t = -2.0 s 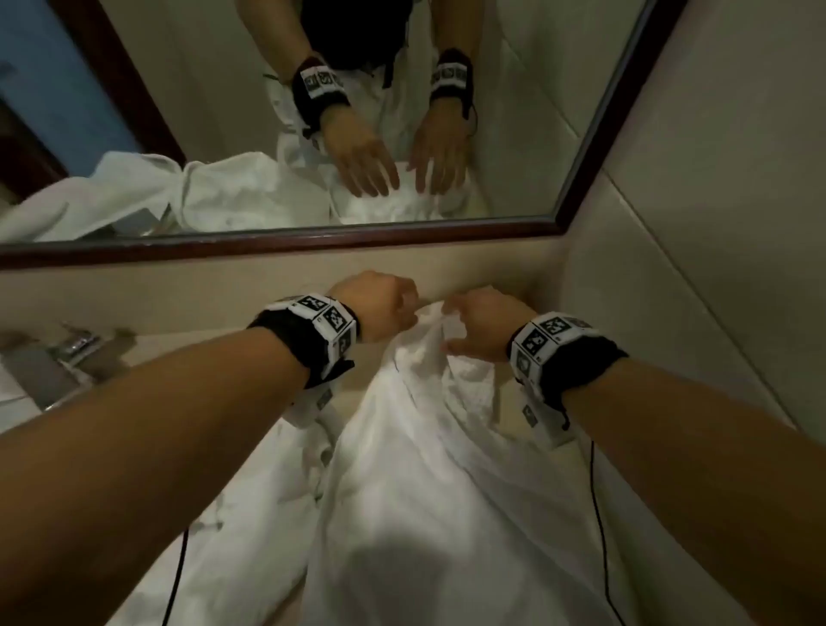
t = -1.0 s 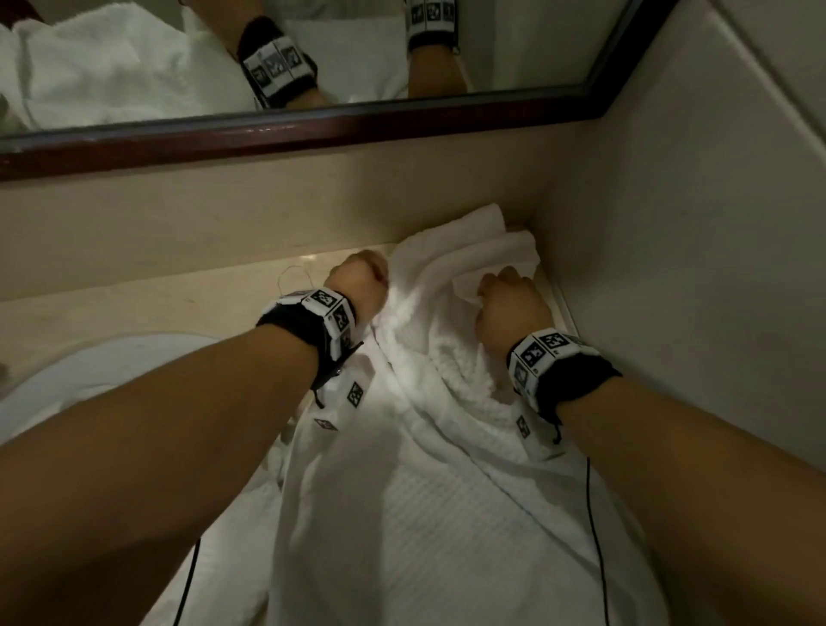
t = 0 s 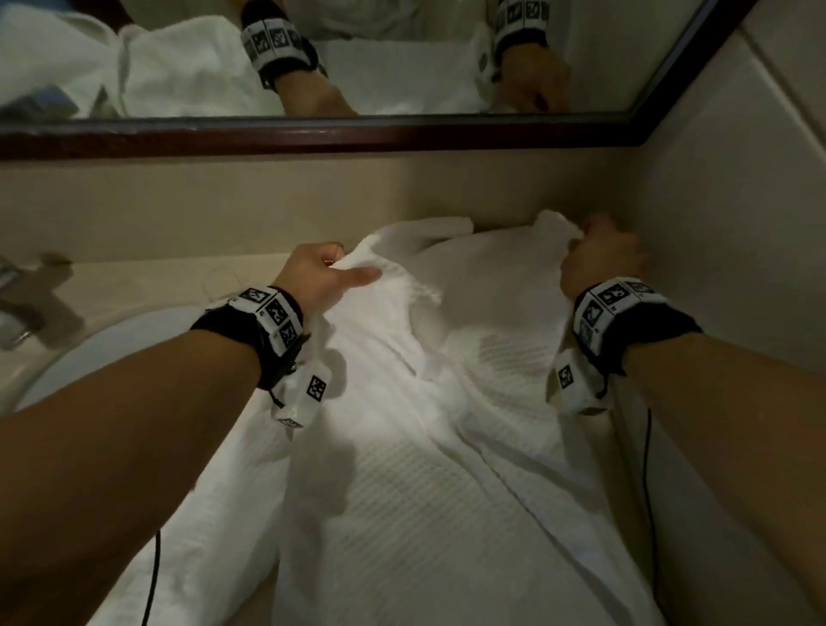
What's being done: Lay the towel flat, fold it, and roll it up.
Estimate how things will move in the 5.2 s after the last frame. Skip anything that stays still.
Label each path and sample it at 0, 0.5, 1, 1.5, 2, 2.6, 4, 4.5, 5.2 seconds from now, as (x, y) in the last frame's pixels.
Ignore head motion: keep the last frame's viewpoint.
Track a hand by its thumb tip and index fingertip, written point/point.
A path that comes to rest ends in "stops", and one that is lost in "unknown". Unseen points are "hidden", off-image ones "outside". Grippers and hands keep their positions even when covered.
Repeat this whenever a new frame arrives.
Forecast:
white waffle-textured towel: (452, 471) (443, 455) (442, 448) (441, 447) (443, 456) (441, 479) (466, 574) (461, 577) (453, 550)
left hand: (378, 269)/(340, 276) (313, 304)/(316, 290) (363, 285)/(357, 292) (333, 273)/(317, 255) (337, 293)/(301, 265) (344, 438)/(277, 378) outside outside outside
right hand: (579, 248)/(589, 239) (571, 248)/(592, 226) (479, 295)/(516, 262) (478, 305)/(526, 273) (512, 324)/(535, 305) (526, 460)/(574, 427) outside outside outside

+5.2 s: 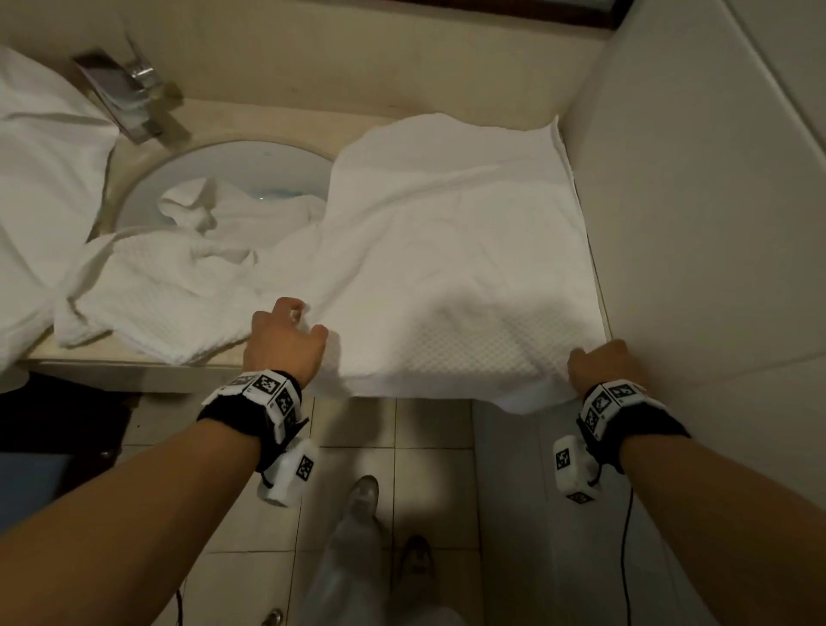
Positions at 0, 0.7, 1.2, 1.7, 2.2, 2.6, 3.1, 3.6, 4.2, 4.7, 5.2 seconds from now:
white waffle-textured towel: (458, 278) (437, 244) (442, 231) (439, 231) (431, 224) (428, 227) (434, 237) (434, 237) (420, 233) (427, 235) (470, 240)
left hand: (318, 325)/(305, 307) (346, 149)/(345, 161) (346, 118)/(353, 125) (375, 124)/(368, 125) (336, 101)/(330, 107) (334, 119)/(328, 110) (339, 125)/(323, 122) (325, 160)/(316, 181) (336, 197)/(329, 203) (338, 179)/(332, 190) (433, 153)/(416, 154)
right hand: (577, 355)/(603, 364) (443, 145)/(451, 165) (403, 95)/(406, 110) (398, 101)/(400, 108) (397, 103)/(399, 117) (407, 105)/(406, 117) (425, 106)/(424, 116) (369, 110)/(373, 121) (323, 130)/(313, 127) (331, 112)/(343, 114) (423, 79)/(412, 85)

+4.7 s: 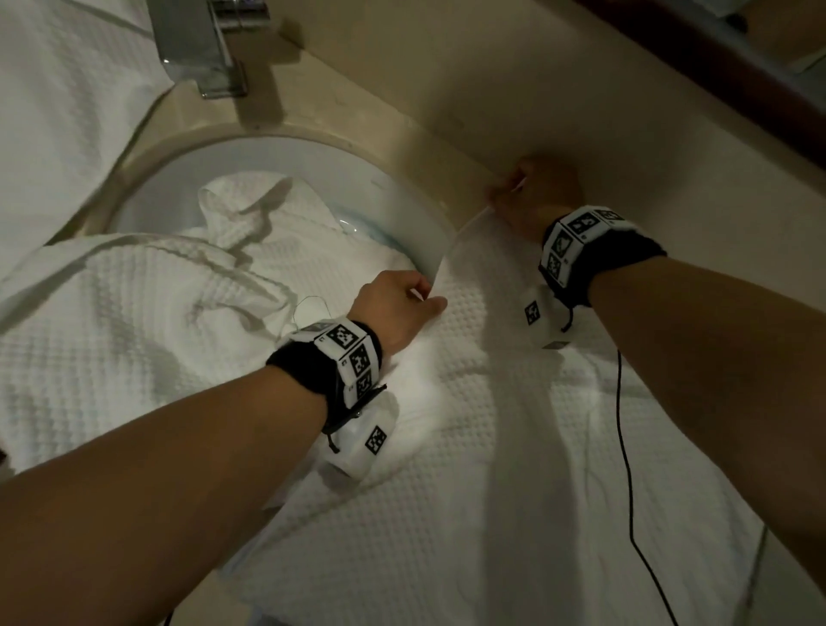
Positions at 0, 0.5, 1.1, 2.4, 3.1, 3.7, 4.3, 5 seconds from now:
white waffle-textured towel: (523, 452) (586, 545) (637, 590) (618, 592) outside outside outside (623, 600)
left hand: (446, 298)/(429, 307) (614, 388)/(587, 388) (811, 531)/(772, 527) (686, 529)/(695, 525) outside outside outside outside
right hand: (490, 187)/(505, 194) (664, 237)/(637, 229) outside/(823, 373) (699, 430)/(708, 438) outside outside outside outside

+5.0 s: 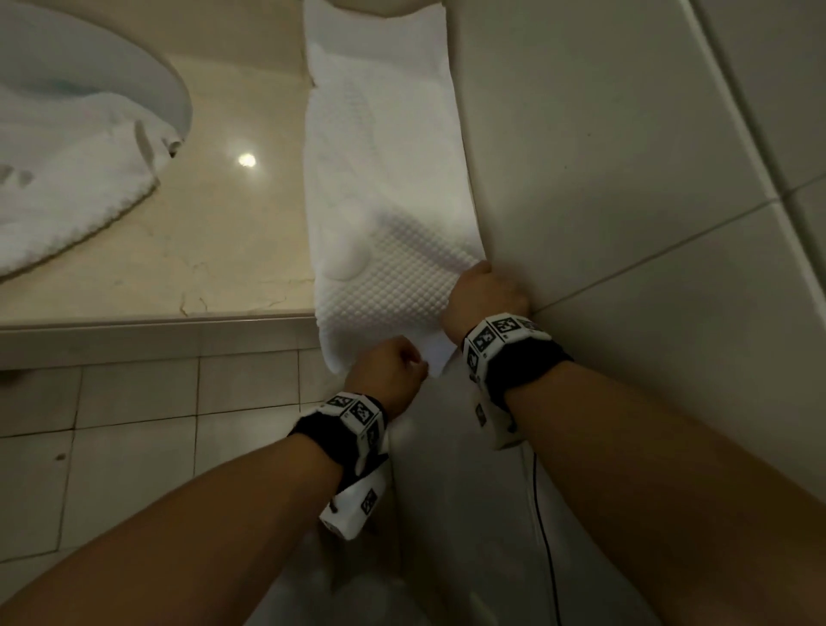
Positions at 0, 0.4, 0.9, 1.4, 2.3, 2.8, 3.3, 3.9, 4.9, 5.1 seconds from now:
white waffle-textured towel: (391, 200) (387, 199) (386, 204) (335, 220) (334, 246) (328, 285) (333, 306) (315, 316) (306, 369) (304, 370)
left hand: (424, 359)/(418, 360) (329, 300)/(331, 344) (329, 310)/(333, 320) (235, 342)/(236, 360) (239, 345)/(261, 344) (251, 361)/(266, 354) (266, 462)/(243, 351) (214, 442)/(233, 410) (142, 556)/(183, 466) (192, 563)/(167, 479)
right hand: (458, 306)/(480, 280) (453, 294)/(481, 275) (450, 289)/(488, 279) (385, 282)/(423, 283) (373, 352)/(382, 348) (383, 427)/(386, 392) (368, 444)/(381, 379) (372, 456)/(377, 423) (446, 537)/(435, 526) (412, 569)/(437, 468)

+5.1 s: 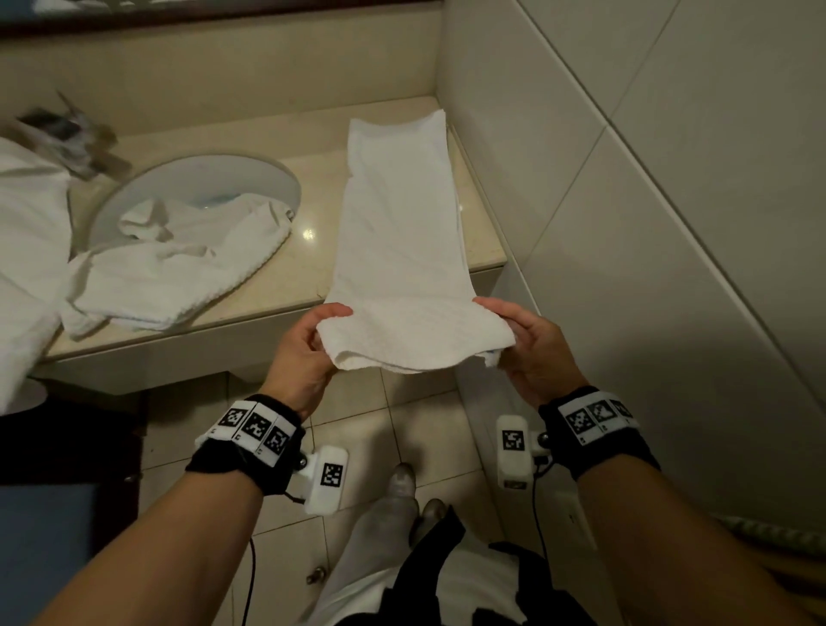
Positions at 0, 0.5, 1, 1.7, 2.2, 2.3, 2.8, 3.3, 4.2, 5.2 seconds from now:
white waffle-textured towel: (403, 258) (402, 243) (401, 241) (392, 227) (390, 219) (390, 220) (405, 205) (394, 197) (384, 188) (384, 186)
left hand: (369, 357)/(353, 318) (336, 293)/(344, 304) (331, 300)/(349, 285) (342, 307)/(341, 296) (334, 251)/(320, 235) (331, 257)/(321, 231) (353, 293)/(360, 247) (356, 239)/(353, 227) (345, 257)/(343, 210) (340, 221)/(333, 194)
right hand: (476, 357)/(480, 310) (492, 302)/(483, 309) (490, 295)/(492, 289) (453, 309)/(454, 298) (460, 265)/(477, 257) (465, 262)/(477, 257) (456, 277)/(460, 242) (451, 243)/(462, 235) (441, 221)/(445, 218) (440, 200)/(443, 210)

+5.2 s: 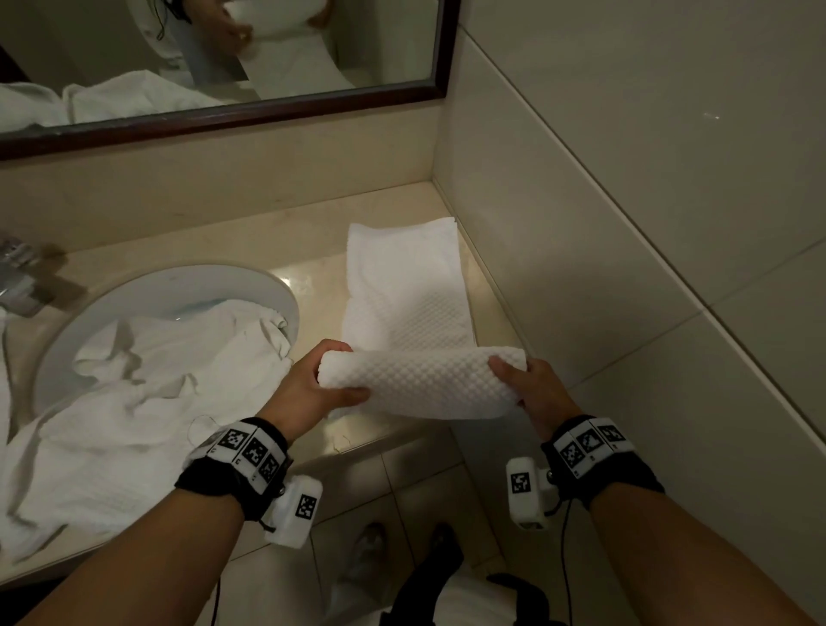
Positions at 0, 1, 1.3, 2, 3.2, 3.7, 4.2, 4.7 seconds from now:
white waffle-textured towel: (416, 342) (397, 330) (393, 334) (403, 315) (403, 290) (403, 285) (399, 290) (381, 293)
left hand: (370, 394)/(357, 357) (345, 337)/(342, 326) (336, 315)/(337, 337) (363, 340)/(349, 311) (362, 296)/(350, 277) (359, 272)/(354, 282) (362, 254)/(347, 273) (353, 243)/(338, 277)
right hand: (484, 356)/(483, 359) (464, 390)/(474, 324) (456, 385)/(468, 338) (467, 305)/(464, 309) (456, 277)/(450, 295) (442, 283)/(452, 275) (434, 284)/(449, 304) (402, 296)/(412, 292)

